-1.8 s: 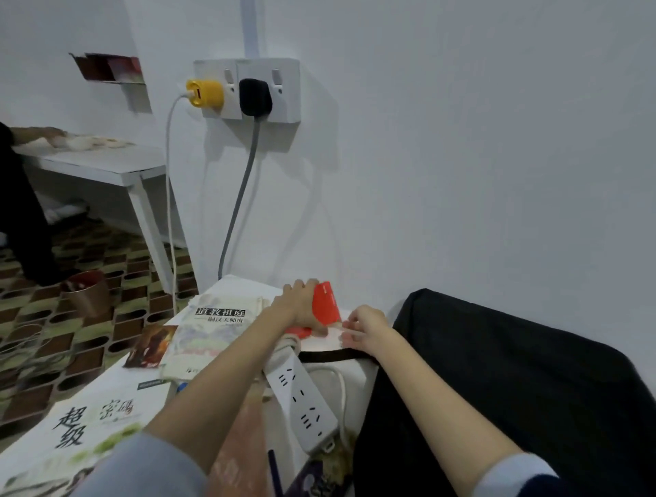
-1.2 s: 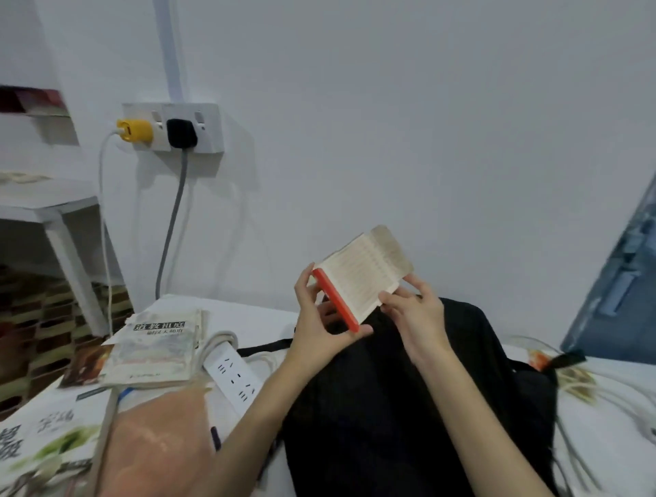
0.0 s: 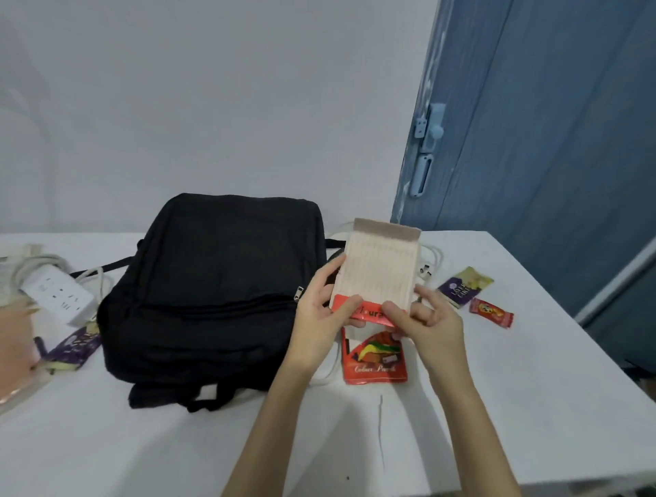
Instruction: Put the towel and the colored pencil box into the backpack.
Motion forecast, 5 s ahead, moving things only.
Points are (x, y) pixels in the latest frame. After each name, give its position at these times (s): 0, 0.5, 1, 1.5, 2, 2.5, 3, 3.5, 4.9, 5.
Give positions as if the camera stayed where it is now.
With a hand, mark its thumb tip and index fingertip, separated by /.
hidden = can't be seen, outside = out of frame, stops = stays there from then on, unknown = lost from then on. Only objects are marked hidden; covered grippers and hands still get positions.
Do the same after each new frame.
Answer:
cardboard pencil box insert with red flap: (377, 273) (429, 257) (391, 269) (395, 270) (404, 265) (401, 273) (383, 288) (339, 293) (360, 294) (358, 293)
red colored pencil box: (374, 355) (388, 358) (389, 350) (401, 350) (408, 348) (408, 355) (402, 354) (372, 350) (379, 366) (378, 366)
purple pencil: hidden hidden hidden hidden hidden hidden hidden (401, 317) (385, 304) (383, 305)
left hand: (360, 295)/(349, 259) (359, 323)/(339, 313) (353, 306)/(345, 295) (355, 302)/(362, 291) (368, 299)/(371, 293) (367, 297)/(365, 294) (356, 298)/(352, 282) (330, 321)/(328, 277) (343, 308)/(347, 270) (342, 308)/(345, 270)
right hand: (384, 304)/(400, 283) (409, 282)/(418, 278) (382, 301)/(388, 297) (393, 305)/(391, 297) (392, 294)/(386, 274) (388, 306)/(384, 284) (385, 296)/(382, 292) (400, 323)/(389, 312) (415, 310)/(399, 309) (412, 318)/(399, 318)

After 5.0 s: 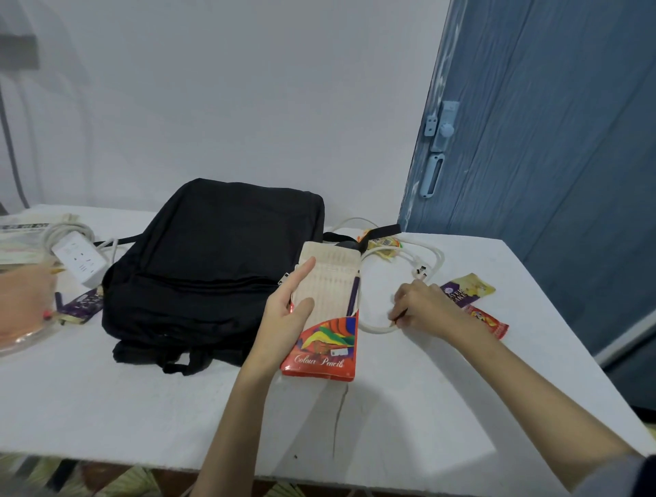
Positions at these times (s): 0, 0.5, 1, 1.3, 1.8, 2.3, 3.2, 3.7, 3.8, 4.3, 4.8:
cardboard pencil box insert with red flap: (329, 281) (321, 278) (321, 283) (318, 288) (323, 295) (338, 296) (275, 278) (237, 279) (238, 276) (248, 281) (269, 281)
red colored pencil box: (323, 347) (320, 342) (316, 348) (314, 348) (316, 354) (331, 354) (280, 334) (236, 338) (237, 337) (246, 337) (268, 338)
purple pencil: (353, 295) (337, 287) (321, 296) (315, 301) (320, 305) (335, 307) (294, 286) (258, 287) (258, 286) (267, 291) (288, 292)
brown pencil: (397, 319) (396, 318) (398, 317) (398, 317) (395, 320) (403, 311) (301, 286) (264, 288) (263, 287) (272, 291) (293, 294)
green pencil: hidden hidden hidden hidden hidden hidden hidden (297, 336) (295, 336) (298, 337) (316, 268)
left hand: (312, 293)/(317, 256) (307, 292)/(303, 251) (303, 281)/(303, 273) (297, 292)/(295, 282) (301, 295)/(305, 257) (322, 287)/(306, 263) (263, 277)/(247, 244) (227, 277)/(209, 244) (227, 276)/(209, 244) (241, 275)/(224, 244) (261, 277)/(249, 251)
right hand: (396, 316)/(384, 315) (398, 314)/(381, 319) (403, 320)/(392, 326) (397, 321)/(385, 315) (397, 323)/(386, 315) (403, 309)/(398, 309) (334, 268)/(328, 260) (311, 331)/(299, 332) (307, 332)/(301, 332) (305, 327)/(297, 326) (316, 271)/(309, 262)

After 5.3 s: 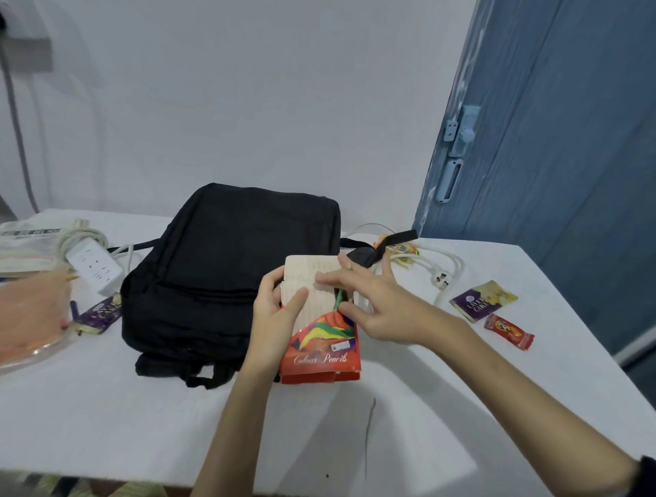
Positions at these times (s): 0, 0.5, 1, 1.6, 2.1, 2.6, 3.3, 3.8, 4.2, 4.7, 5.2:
cardboard pencil box insert with red flap: (312, 288) (320, 296) (83, 312) outside outside outside outside outside outside (107, 239) (86, 253)
red colored pencil box: (322, 347) (324, 348) (103, 372) outside outside (3, 362) outside outside outside (102, 284) (81, 302)
green pencil: (338, 300) (334, 302) (105, 311) outside outside outside outside outside (13, 253) (116, 250) (97, 263)
dark blue pencil: (75, 310) (75, 310) hidden hidden (15, 245) (21, 314) outside outside (11, 255) (117, 251) (96, 265)
orange towel in plastic bag: (31, 317) (31, 317) (31, 317) (31, 317) (31, 317) (31, 317) outside (53, 201) (24, 213) outside outside
pink pencil: hidden hidden hidden hidden hidden hidden hidden (41, 315) (42, 315) (43, 316) outside
left hand: (306, 286)/(297, 266) (306, 283)/(300, 258) (55, 313)/(42, 289) outside outside outside outside outside outside (43, 305)/(77, 296) outside
right hand: (344, 299)/(316, 277) (332, 283)/(333, 254) (141, 295)/(146, 274) (68, 295)/(81, 297) (20, 242)/outside (17, 309)/(5, 317) (15, 314)/(38, 311) (110, 205)/(109, 203) (108, 221)/(129, 216) (106, 253)/(114, 261) (87, 265)/(96, 269)

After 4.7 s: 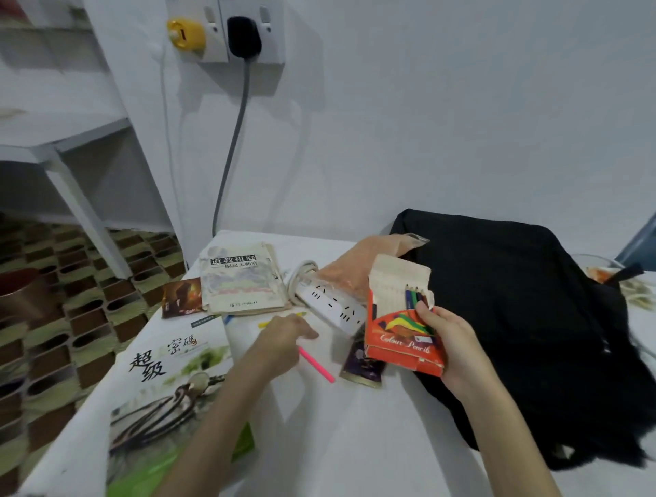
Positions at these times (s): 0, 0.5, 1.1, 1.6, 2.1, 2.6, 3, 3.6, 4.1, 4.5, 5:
cardboard pencil box insert with red flap: (399, 286) (370, 300) (374, 291) (359, 288) (341, 297) (335, 285) (324, 287) (321, 287) (341, 281) (353, 276) (327, 293)
red colored pencil box: (405, 338) (381, 357) (386, 346) (369, 345) (348, 358) (352, 343) (340, 346) (338, 348) (356, 343) (366, 339) (344, 355)
green pencil: (413, 299) (385, 311) (390, 303) (375, 300) (350, 310) (352, 300) (341, 301) (338, 300) (357, 296) (369, 291) (345, 305)
dark blue pencil: (408, 299) (379, 313) (385, 304) (371, 301) (344, 313) (347, 300) (337, 302) (334, 301) (352, 297) (365, 292) (340, 307)
pink pencil: (316, 364) (326, 272) (383, 303) (365, 302) (340, 314) (343, 300) (332, 303) (330, 304) (348, 298) (360, 294) (336, 310)
yellow pencil: (279, 320) (279, 320) (278, 313) (278, 308) (331, 302) (336, 303) (327, 304) (324, 305) (342, 299) (354, 295) (330, 312)
light blue pencil: (228, 320) (228, 320) (228, 320) (228, 320) (228, 320) (228, 320) (228, 320) (228, 320) (228, 320) (230, 316) (240, 283)
green and white book: (174, 405) (174, 405) (174, 405) (174, 405) (174, 405) (181, 404) (178, 403) (120, 448) (138, 433) (141, 438) (141, 438)
worn cream paperback book: (242, 278) (242, 278) (242, 278) (242, 278) (242, 278) (242, 278) (242, 278) (242, 278) (242, 278) (256, 262) (257, 264)
left hand: (294, 347)/(315, 335) (299, 271)/(306, 269) (334, 273)/(333, 275) (270, 306)/(269, 307) (344, 292)/(334, 271) (230, 309)/(216, 314) (229, 324)/(201, 309) (169, 318)/(163, 336) (241, 308)/(193, 309) (228, 305)/(234, 301) (238, 289)/(243, 294)
right hand: (409, 303)/(403, 310) (384, 316)/(379, 317) (391, 308)/(384, 309) (373, 304)/(369, 305) (349, 315)/(347, 310) (351, 303)/(347, 302) (341, 305)/(336, 302) (337, 306)/(332, 303) (356, 301)/(351, 300) (367, 297)/(361, 297) (343, 311)/(340, 309)

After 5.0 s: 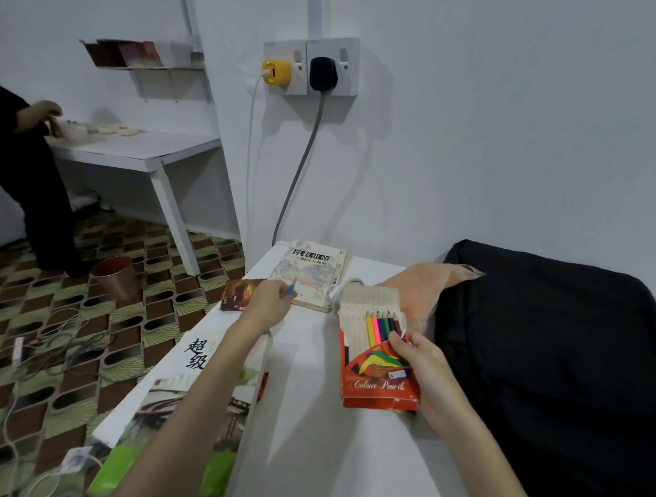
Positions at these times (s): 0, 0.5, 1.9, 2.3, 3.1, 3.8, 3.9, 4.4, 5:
cardboard pencil box insert with red flap: (370, 312) (342, 337) (340, 379) stops
red colored pencil box: (378, 375) (348, 398) (351, 443) stops
green pencil: (386, 327) (356, 350) (340, 399) stops
dark blue pencil: (381, 328) (350, 352) (334, 400) stops
pink pencil: (376, 329) (343, 353) (330, 405) stops
yellow pencil: (370, 330) (336, 355) (324, 406) stops
light blue pencil: (290, 290) (328, 358) (317, 410) stops
black backpack: (554, 364) (554, 364) (604, 337) outside (599, 388) (603, 348) (604, 345) (604, 375) (591, 388)
left hand: (288, 295)/(291, 300) (346, 329)/(332, 338) (341, 287)/(337, 271) (426, 345)/(427, 300) (549, 335)/(543, 330) outside outside outside (572, 330)/(579, 334)
right hand: (383, 331)/(381, 329) (351, 353)/(348, 354) outside outside (584, 432)/(599, 391) outside outside outside outside

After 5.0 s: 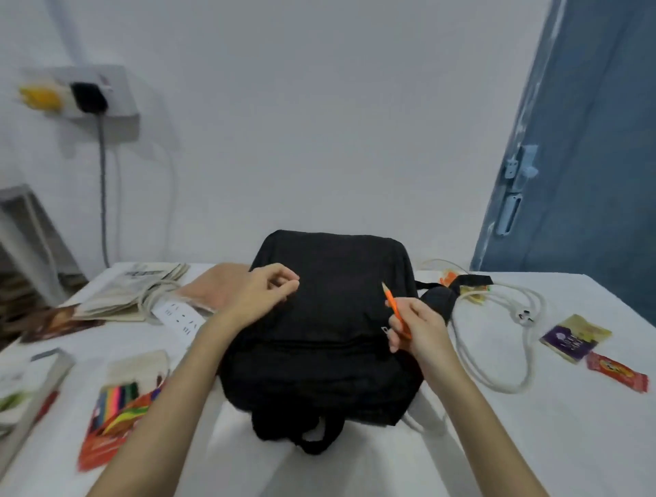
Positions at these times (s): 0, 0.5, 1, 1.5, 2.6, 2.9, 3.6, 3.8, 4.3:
orange pencil: (396, 309) (166, 366) (170, 380) (168, 387) stops
red pencil: hidden hidden hidden hidden (419, 299) (460, 302) (167, 359) (169, 363) (159, 354)
black backpack: (326, 328) (326, 328) (326, 328) (326, 328) (307, 318) (311, 326) (345, 323) stops
left hand: (297, 283)/(300, 285) (121, 374)/(141, 368) (131, 373)/(138, 364) (288, 277)/(296, 274) (402, 279)/(405, 260) (413, 289)/(423, 268) (121, 362)/(134, 348) (124, 380)/(136, 368) (133, 385)/(138, 368)
right hand: (395, 300)/(385, 308) (159, 359)/(158, 338) (146, 384)/(170, 345) (387, 307)/(381, 299) (424, 301)/(431, 308) (465, 310)/(468, 315) (162, 369)/(169, 324) (164, 370)/(171, 334) (152, 355)/(173, 326)

